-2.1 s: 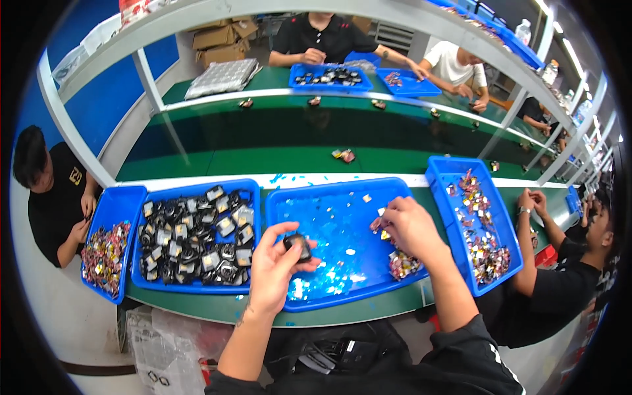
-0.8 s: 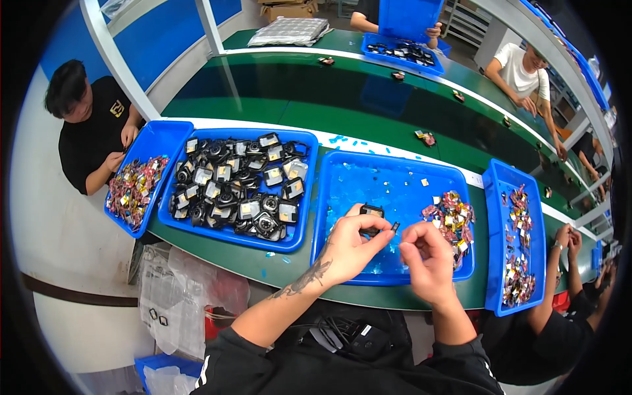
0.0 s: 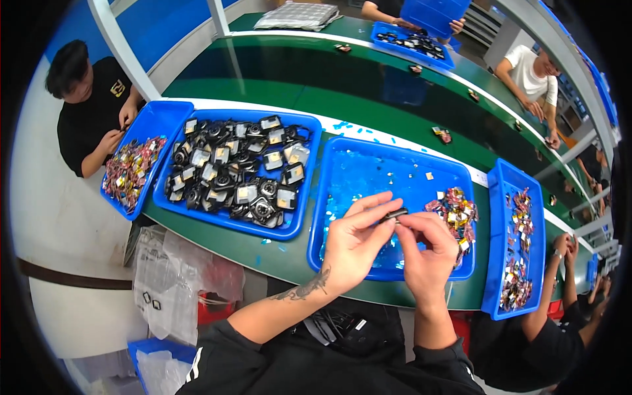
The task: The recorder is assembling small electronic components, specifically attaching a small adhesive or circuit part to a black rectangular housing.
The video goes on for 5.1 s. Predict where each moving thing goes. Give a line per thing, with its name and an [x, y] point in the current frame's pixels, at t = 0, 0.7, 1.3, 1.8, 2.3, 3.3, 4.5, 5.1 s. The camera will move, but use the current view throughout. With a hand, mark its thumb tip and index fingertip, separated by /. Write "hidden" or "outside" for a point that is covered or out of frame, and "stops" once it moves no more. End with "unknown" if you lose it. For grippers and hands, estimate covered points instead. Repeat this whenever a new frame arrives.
black watch housing: [393, 214] [390, 222] [393, 222] [387, 226] [378, 225] [375, 254] [378, 235] [357, 214]
red circuit board with battery: [399, 223] [381, 241] [385, 246] [388, 250] [389, 246] [384, 243] [382, 244] [369, 217]
left hand: [387, 222]/[393, 198] [382, 242]/[390, 217] [378, 243]/[386, 217] [372, 238]/[379, 211] [368, 247]/[390, 233] [371, 256]/[376, 246] [369, 253]/[376, 221] [370, 237]/[354, 205]
right hand: [398, 228]/[401, 218] [396, 240]/[398, 235] [392, 240]/[395, 237] [390, 242]/[414, 220] [404, 244]/[408, 233] [397, 253]/[398, 244] [382, 248]/[404, 228] [376, 234]/[391, 208]

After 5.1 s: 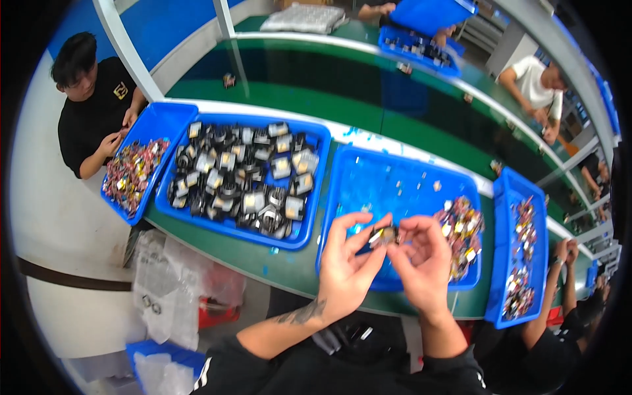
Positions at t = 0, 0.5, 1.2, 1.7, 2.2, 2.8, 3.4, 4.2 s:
black watch housing: [386, 235] [417, 129] stops
red circuit board with battery: [397, 237] [420, 135] [424, 141] stops
black watch housing with silver back: hidden hidden [307, 163] [365, 198] [361, 227] stops
black watch bezel frame: hidden hidden hidden hidden [285, 215] [269, 218] [367, 228] [393, 268]
watch screen with silver back: hidden hidden hidden hidden [300, 198] [327, 170] [426, 248] [420, 244]
right hand: [389, 246]/[404, 220] [424, 133]/[431, 123] [320, 189]/[321, 181] [377, 200]/[379, 195] [319, 168]/[320, 161] [333, 161]/[332, 160] [437, 243]/[418, 224] [434, 239]/[413, 226]

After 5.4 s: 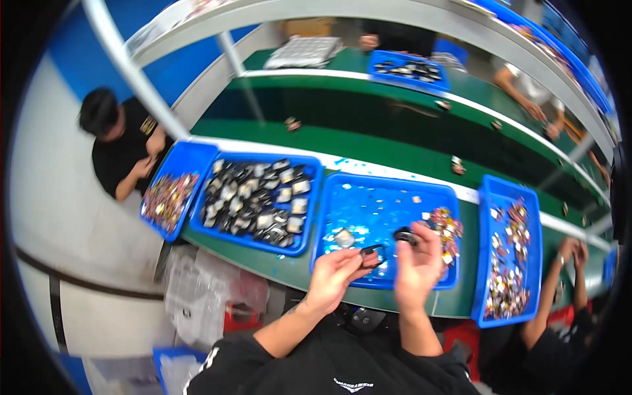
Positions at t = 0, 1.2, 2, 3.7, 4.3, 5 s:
black watch bezel frame: [371, 257] [368, 252] [365, 254] [355, 253] [342, 231] [358, 233]
watch screen with silver back: [405, 237] [371, 249] [366, 253] [355, 253] [342, 231] [358, 233]
left hand: [356, 258]/[364, 251] [358, 260]/[360, 248] [351, 244]/[362, 248] [359, 250]/[369, 251] [339, 225]/[351, 216] [356, 230]/[362, 217]
right hand: [397, 245]/[410, 227] [371, 256]/[384, 228] [365, 274]/[358, 253] [448, 220]/[448, 211] [449, 221]/[449, 217] [434, 238]/[441, 228]

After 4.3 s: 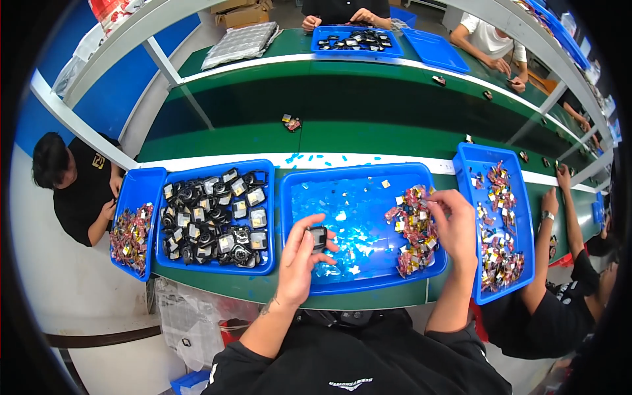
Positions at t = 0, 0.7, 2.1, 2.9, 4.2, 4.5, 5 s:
black watch bezel frame: [316, 238] [321, 233] hidden [325, 250] [314, 247] [312, 256] [318, 283]
watch screen with silver back: [316, 238] [321, 233] hidden [326, 249] [314, 246] [312, 255] [317, 283]
red circuit board with battery: hidden [408, 225] [349, 264] [330, 266] [333, 263] [329, 270] [324, 274]
left hand: [311, 232]/[323, 219] [332, 233]/[336, 216] [356, 253]/[365, 245] [350, 260]/[353, 232] [341, 258]/[343, 236] [348, 271]/[352, 253] [347, 275]/[354, 269]
right hand: [434, 204]/[434, 199] [420, 225]/[427, 215] [378, 255]/[381, 246] [359, 254]/[358, 249] [370, 261]/[372, 252] [369, 265]/[367, 258] [364, 270]/[363, 262]

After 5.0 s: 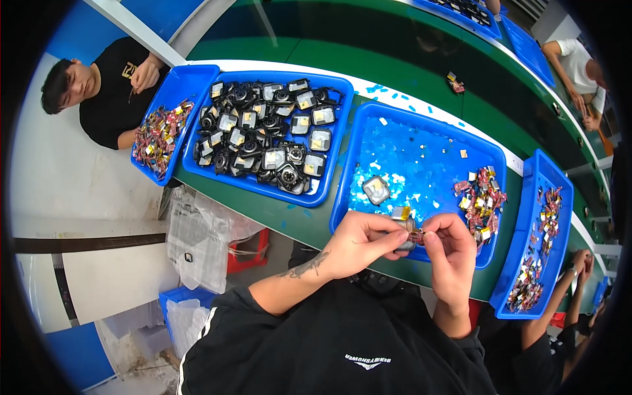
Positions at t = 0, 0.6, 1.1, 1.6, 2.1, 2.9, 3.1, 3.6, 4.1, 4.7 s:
black watch bezel frame: [404, 244] [396, 217] [414, 157] [494, 110] stops
watch screen with silver back: [404, 244] [398, 216] [416, 156] [456, 136] [497, 116] stops
red circuit board with battery: [415, 235] [404, 225] [421, 166] [460, 145] [499, 122] stops
black watch housing: hidden hidden hidden [295, 182] [376, 223] [411, 204] [433, 199] [412, 183] [403, 198] [397, 186]
red circuit board with battery: hidden hidden hidden hidden hidden [456, 176] [451, 179] [433, 215] [419, 209] [415, 205]
left hand: [402, 236]/[409, 232] [399, 234]/[404, 199] [332, 185]/[325, 154] [313, 191]/[302, 190] [377, 223]/[385, 201] [423, 214]/[440, 210] [430, 211]/[451, 200] [425, 225]/[427, 210] [411, 221]/[413, 210] [408, 210]/[412, 199]
right hand: [422, 237]/[424, 229] [412, 230]/[431, 212] [431, 157]/[435, 136] [413, 106]/[416, 104] [401, 219]/[400, 212] [471, 179]/[471, 178] [458, 189]/[458, 186] [436, 212]/[437, 210] [423, 203]/[418, 212] [423, 208]/[420, 195]

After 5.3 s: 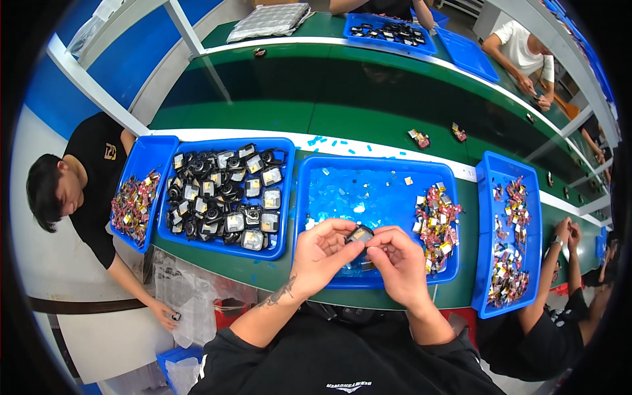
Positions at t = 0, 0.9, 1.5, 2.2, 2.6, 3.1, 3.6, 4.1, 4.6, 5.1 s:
black watch housing: [359, 236] [366, 236] [365, 240] [353, 229] [361, 241] [362, 244] [359, 238] [360, 243] [348, 238] [391, 122]
red circuit board with battery: [366, 255] [370, 252] [369, 248] [368, 245] [373, 260] [368, 260] [368, 252] [362, 252] [356, 243] [396, 126]
left hand: [359, 248]/[357, 221] [360, 254]/[363, 227] [358, 258]/[363, 233] [347, 242]/[348, 215] [356, 259]/[367, 243] [360, 258]/[369, 248] [358, 265]/[365, 240] [356, 261]/[357, 229] [351, 252]/[346, 223] [275, 234]/[276, 209]
right hand: [368, 250]/[367, 244] [371, 248]/[373, 245] [369, 251]/[370, 249] [375, 258]/[378, 245] [382, 263]/[381, 252] [373, 264]/[376, 247] [377, 252]/[386, 232] [368, 251]/[381, 234] [360, 247]/[364, 221] [393, 124]/[400, 111]

